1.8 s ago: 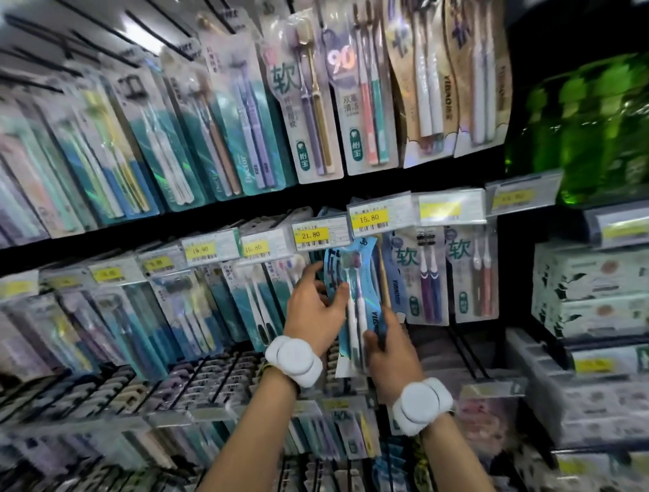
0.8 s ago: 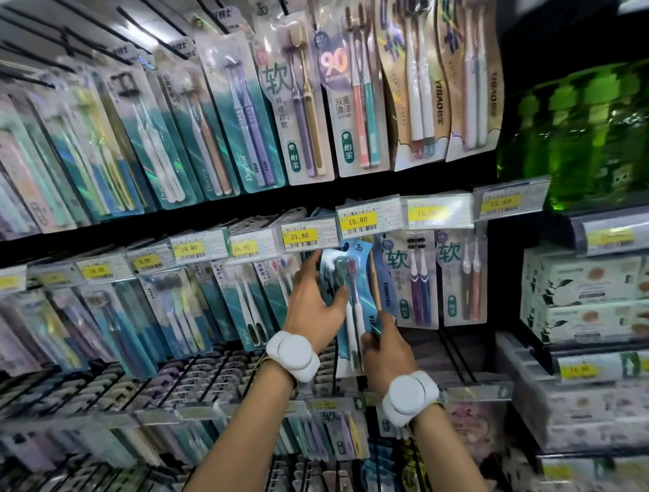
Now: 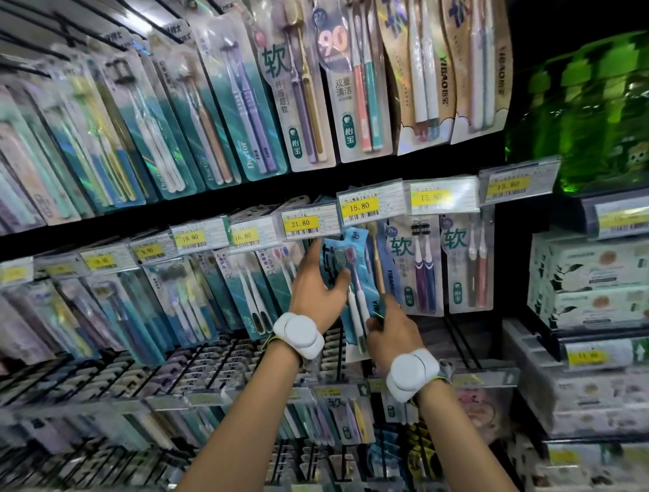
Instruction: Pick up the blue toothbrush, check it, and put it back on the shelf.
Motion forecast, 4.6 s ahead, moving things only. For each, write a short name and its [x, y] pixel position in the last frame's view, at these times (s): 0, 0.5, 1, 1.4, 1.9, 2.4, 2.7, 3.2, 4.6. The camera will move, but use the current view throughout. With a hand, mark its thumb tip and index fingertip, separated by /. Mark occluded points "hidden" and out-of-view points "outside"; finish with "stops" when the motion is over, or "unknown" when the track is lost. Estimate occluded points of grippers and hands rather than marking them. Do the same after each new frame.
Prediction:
blue pack of white toothbrushes: [355, 294] [351, 284] [343, 276] [338, 278] stops
teal-blue pack of dark-bristled toothbrushes: [127, 318] [127, 318] [127, 318] [127, 318] [127, 318] [127, 318] [127, 318] [126, 312] [189, 324]
left hand: [351, 265]/[323, 231] [348, 259]/[323, 235] [322, 273]/[307, 251] [311, 293]/[313, 290] [275, 310]/[277, 312] [215, 321]/[211, 315] [170, 317]/[171, 317] [140, 310]/[99, 299] [169, 316]/[172, 306]
right hand: [374, 321]/[379, 295] [367, 302]/[372, 272] [359, 291]/[364, 269] [352, 301]/[361, 295] [343, 305]/[366, 305] [285, 324]/[297, 317] [230, 332]/[232, 331] [169, 352]/[170, 343] [193, 359]/[193, 348]

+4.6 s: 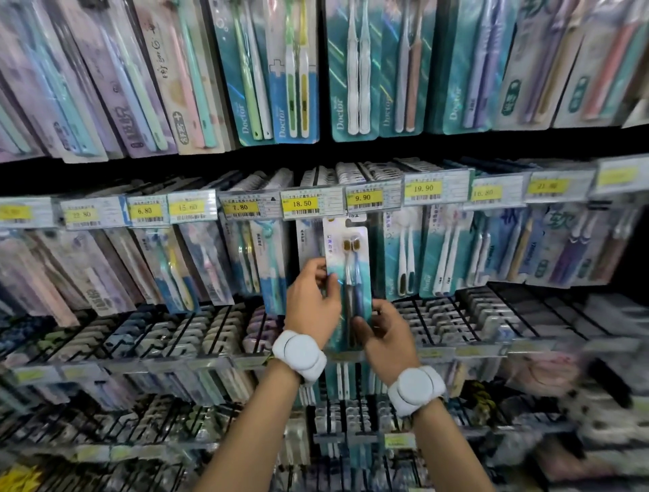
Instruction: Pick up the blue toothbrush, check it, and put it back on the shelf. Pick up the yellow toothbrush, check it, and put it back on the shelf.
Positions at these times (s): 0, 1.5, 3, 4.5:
teal-blue pack of dark-bristled toothbrushes: [349, 281] [364, 260] [357, 258] [357, 258]
pack with yellow and light blue toothbrushes: [170, 269] [170, 269] [170, 269] [156, 279]
left hand: [335, 271]/[329, 261] [327, 271]/[330, 265] [204, 275]/[185, 271] [162, 287]/[143, 274]
right hand: [354, 316]/[358, 305] [365, 288]/[377, 294] [246, 307]/[243, 313] [211, 334]/[212, 322]

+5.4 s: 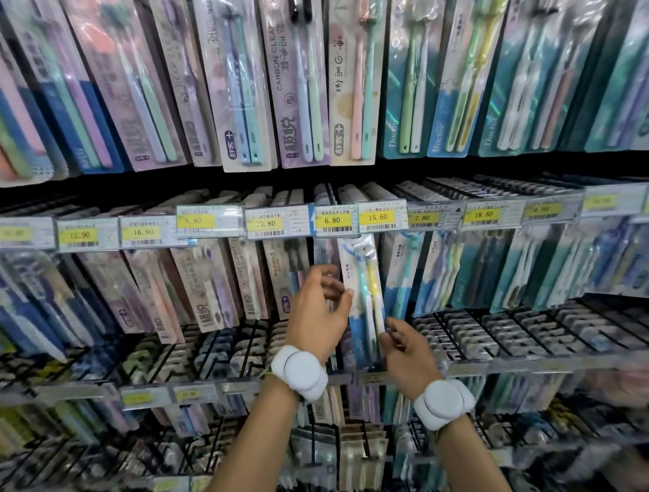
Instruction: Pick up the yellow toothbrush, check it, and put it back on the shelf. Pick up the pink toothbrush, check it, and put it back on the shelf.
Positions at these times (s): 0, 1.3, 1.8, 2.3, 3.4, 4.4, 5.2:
pack with yellow and light blue toothbrushes: [363, 299] [382, 291] [381, 298] [387, 293] [380, 289] [361, 278] [361, 278]
left hand: [350, 288]/[337, 268] [366, 253]/[365, 253] [364, 265]/[364, 263] [386, 248]/[373, 238] [360, 235]/[363, 245] [253, 311]/[252, 306] [219, 283]/[186, 278]
right hand: [383, 331]/[381, 317] [394, 330]/[391, 323] [397, 334]/[394, 322] [399, 334]/[398, 319] [388, 328]/[389, 316] [365, 327]/[363, 339] [270, 322]/[268, 321]

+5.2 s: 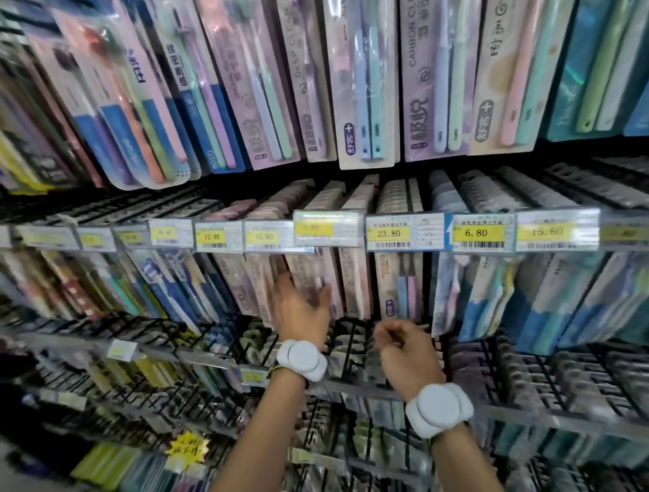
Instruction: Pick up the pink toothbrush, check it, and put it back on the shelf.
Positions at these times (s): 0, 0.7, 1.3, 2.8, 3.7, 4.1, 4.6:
slim pink toothbrush pack: [265, 289] [232, 277] [226, 279] [322, 305] [342, 291] stops
left hand: [326, 281]/[296, 273] [275, 281]/[248, 277] [234, 282]/[224, 280] [315, 297]/[314, 290] [332, 277]/[331, 272] [332, 288]/[333, 276] [328, 277]/[328, 270]
right hand: [377, 329]/[376, 329] [324, 329]/[325, 328] [300, 343]/[300, 343] [320, 345]/[324, 361] [343, 323]/[347, 333] [336, 334]/[345, 343] [341, 320]/[346, 328]

